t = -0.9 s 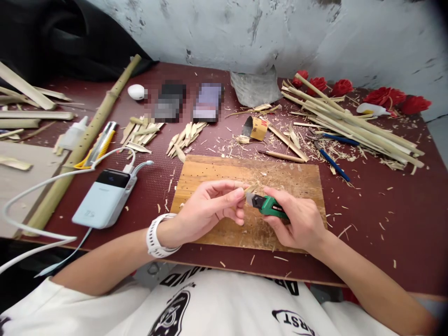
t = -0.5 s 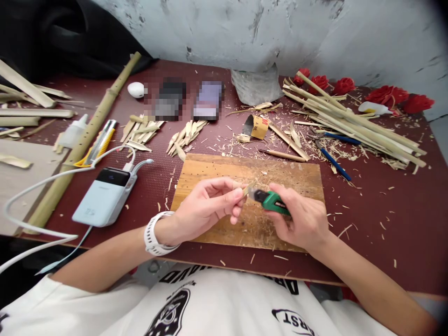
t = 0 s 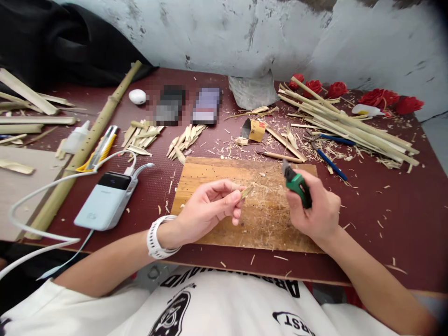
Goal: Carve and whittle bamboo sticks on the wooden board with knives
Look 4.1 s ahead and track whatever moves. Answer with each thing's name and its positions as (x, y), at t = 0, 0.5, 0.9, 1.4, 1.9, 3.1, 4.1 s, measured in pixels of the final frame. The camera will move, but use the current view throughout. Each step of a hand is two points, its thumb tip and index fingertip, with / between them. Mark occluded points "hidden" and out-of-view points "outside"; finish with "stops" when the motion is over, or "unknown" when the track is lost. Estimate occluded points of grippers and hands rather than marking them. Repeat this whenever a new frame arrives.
green and black utility knife: (297, 184) (274, 198) (271, 197) (270, 202) (265, 207) (275, 195) (270, 208)
small bamboo piece: (246, 192) (244, 194) (243, 201) (243, 192) (244, 193) (248, 188) (246, 196)
left hand: (243, 197)/(243, 197) (243, 187)/(245, 195) (248, 199)/(250, 195) (245, 191)/(243, 189) (239, 196)/(242, 197) (246, 195)/(243, 188) (252, 208)/(254, 193)
right hand: (288, 190)/(293, 172) (270, 208)/(270, 188) (268, 207)/(268, 187) (266, 211)/(265, 189) (263, 217)/(263, 194) (269, 204)/(270, 187) (269, 217)/(265, 192)

